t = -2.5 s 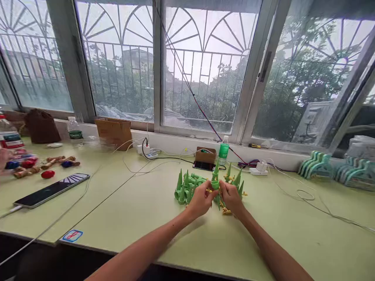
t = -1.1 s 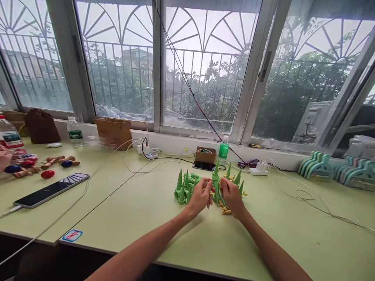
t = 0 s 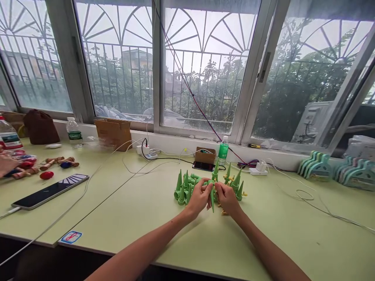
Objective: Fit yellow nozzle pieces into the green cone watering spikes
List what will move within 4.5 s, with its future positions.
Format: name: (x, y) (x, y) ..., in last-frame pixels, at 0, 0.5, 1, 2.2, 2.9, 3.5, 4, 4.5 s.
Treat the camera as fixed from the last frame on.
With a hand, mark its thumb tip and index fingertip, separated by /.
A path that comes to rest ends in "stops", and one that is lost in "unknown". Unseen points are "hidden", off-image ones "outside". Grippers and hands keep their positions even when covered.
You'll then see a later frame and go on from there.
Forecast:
green cone watering spike: (213, 194) (212, 194) (211, 195) (209, 198) (209, 198) (209, 198) (212, 197) (217, 210)
left hand: (215, 183)/(213, 182) (214, 184)/(213, 185) (215, 183)/(214, 184) (217, 187)/(217, 193) (216, 187)/(218, 195) (217, 187)/(217, 194) (214, 184)/(213, 184) (220, 199)/(218, 202)
right hand: (215, 183)/(219, 195) (215, 184)/(218, 195) (215, 184)/(217, 196) (212, 186)/(219, 199) (212, 188)/(216, 200) (212, 188)/(216, 200) (214, 186)/(219, 197) (226, 179)/(226, 190)

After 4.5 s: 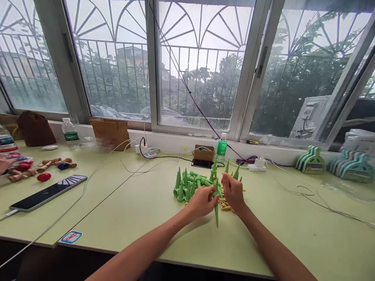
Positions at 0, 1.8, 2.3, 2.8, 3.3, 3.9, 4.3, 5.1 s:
green cone watering spike: (216, 207) (209, 206) (209, 206) (210, 206) (207, 207) (206, 209) (206, 209) (208, 203)
small yellow nozzle piece: hidden (211, 191) (211, 190) hidden hidden hidden (211, 182) (213, 180)
left hand: (219, 196)/(217, 199) (206, 194)/(211, 195) (206, 193)/(210, 199) (206, 192)/(209, 198) (207, 186)/(210, 191) (211, 185)/(212, 183) (212, 189)/(213, 181) (212, 200)/(212, 187)
right hand: (224, 176)/(224, 187) (211, 183)/(218, 193) (210, 185)/(216, 195) (209, 186)/(215, 196) (208, 185)/(210, 195) (210, 182)/(211, 191) (211, 181)/(212, 189) (213, 181)/(213, 182)

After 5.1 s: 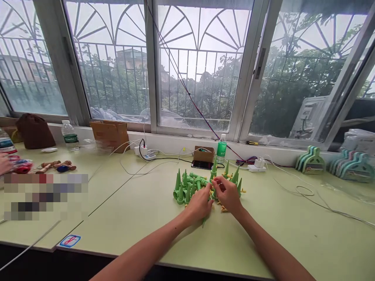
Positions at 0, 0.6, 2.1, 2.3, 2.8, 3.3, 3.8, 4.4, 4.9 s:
green cone watering spike: (208, 205) (208, 191) (209, 186) stops
left hand: (212, 202)/(213, 188) (209, 184)/(210, 182) (213, 187)/(211, 183) (215, 189)/(212, 182) (216, 189)/(210, 176) (216, 188)/(212, 180) stops
right hand: (213, 182)/(213, 184) (216, 182)/(216, 187) (213, 183)/(214, 190) (214, 182)/(215, 190) (215, 181)/(216, 187) (215, 182)/(216, 189) (215, 181)/(220, 192) (215, 181)/(222, 193) (214, 182)/(216, 190)

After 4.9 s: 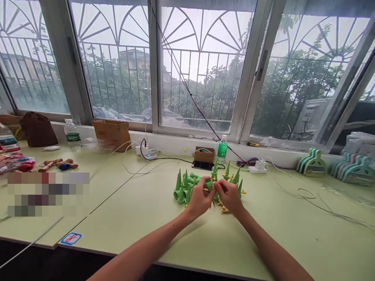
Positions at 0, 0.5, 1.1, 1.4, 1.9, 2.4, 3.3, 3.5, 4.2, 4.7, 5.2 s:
right hand: (215, 183)/(216, 190) (218, 182)/(224, 196) (216, 183)/(217, 186) (216, 183)/(219, 191) (218, 181)/(224, 196) (220, 180)/(223, 195) (219, 180)/(222, 194) (219, 181)/(223, 195) (218, 181)/(219, 188) (218, 181)/(222, 192) (220, 180)/(221, 193)

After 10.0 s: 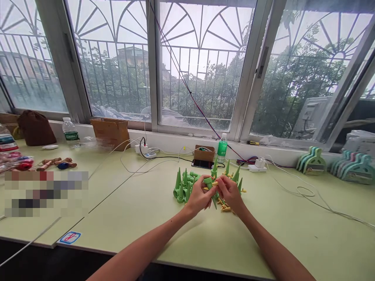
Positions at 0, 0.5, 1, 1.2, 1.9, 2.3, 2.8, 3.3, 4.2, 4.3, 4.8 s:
green cone watering spike: (209, 186) (209, 186) (210, 186) (209, 186) (210, 187) (210, 187) (210, 187) (210, 187) (211, 187) (212, 188) (217, 187)

